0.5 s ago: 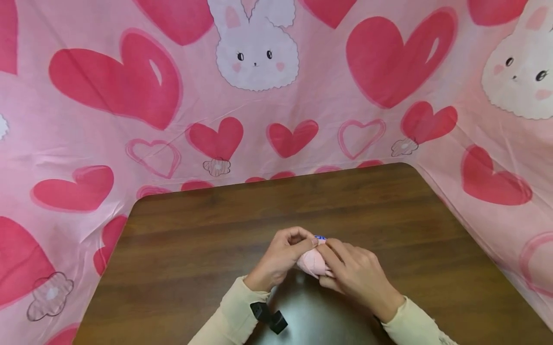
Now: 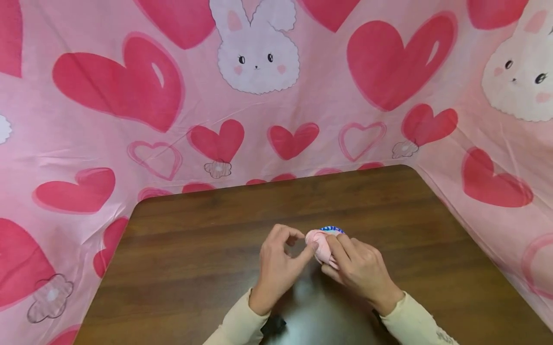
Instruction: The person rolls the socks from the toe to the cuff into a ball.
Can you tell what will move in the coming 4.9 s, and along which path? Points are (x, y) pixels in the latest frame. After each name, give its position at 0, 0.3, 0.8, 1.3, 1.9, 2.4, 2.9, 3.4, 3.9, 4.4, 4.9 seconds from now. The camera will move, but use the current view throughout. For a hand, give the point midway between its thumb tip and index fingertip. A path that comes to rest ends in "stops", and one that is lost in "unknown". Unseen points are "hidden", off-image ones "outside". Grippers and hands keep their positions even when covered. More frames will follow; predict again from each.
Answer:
rolled pink and white socks: (325, 245) (328, 242) (331, 243) (340, 241) (345, 238) (352, 231) (347, 215) (349, 216) (351, 216) (340, 209) (338, 215)
left hand: (313, 246) (308, 246) (310, 242) (309, 244) (313, 244) (321, 248) (327, 222) (327, 216) (326, 221) (323, 239) (319, 228)
right hand: (324, 250) (326, 247) (339, 245) (350, 238) (360, 231) (361, 225) (357, 213) (357, 211) (364, 215) (352, 208) (345, 212)

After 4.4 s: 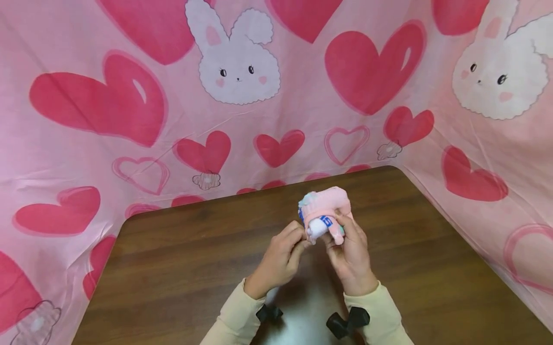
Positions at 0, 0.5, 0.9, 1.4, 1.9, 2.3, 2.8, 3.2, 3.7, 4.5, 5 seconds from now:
rolled pink and white socks: (325, 213) (323, 219) (323, 215) (325, 219) (315, 213) (314, 217) (310, 221) (307, 224) (292, 221) (299, 232) (289, 225)
left hand: (311, 243) (305, 232) (306, 225) (305, 233) (303, 242) (307, 225) (312, 224) (308, 223) (294, 217) (285, 227) (291, 226)
right hand: (336, 211) (330, 215) (330, 220) (329, 221) (323, 216) (323, 219) (327, 216) (319, 220) (311, 235) (321, 216) (310, 242)

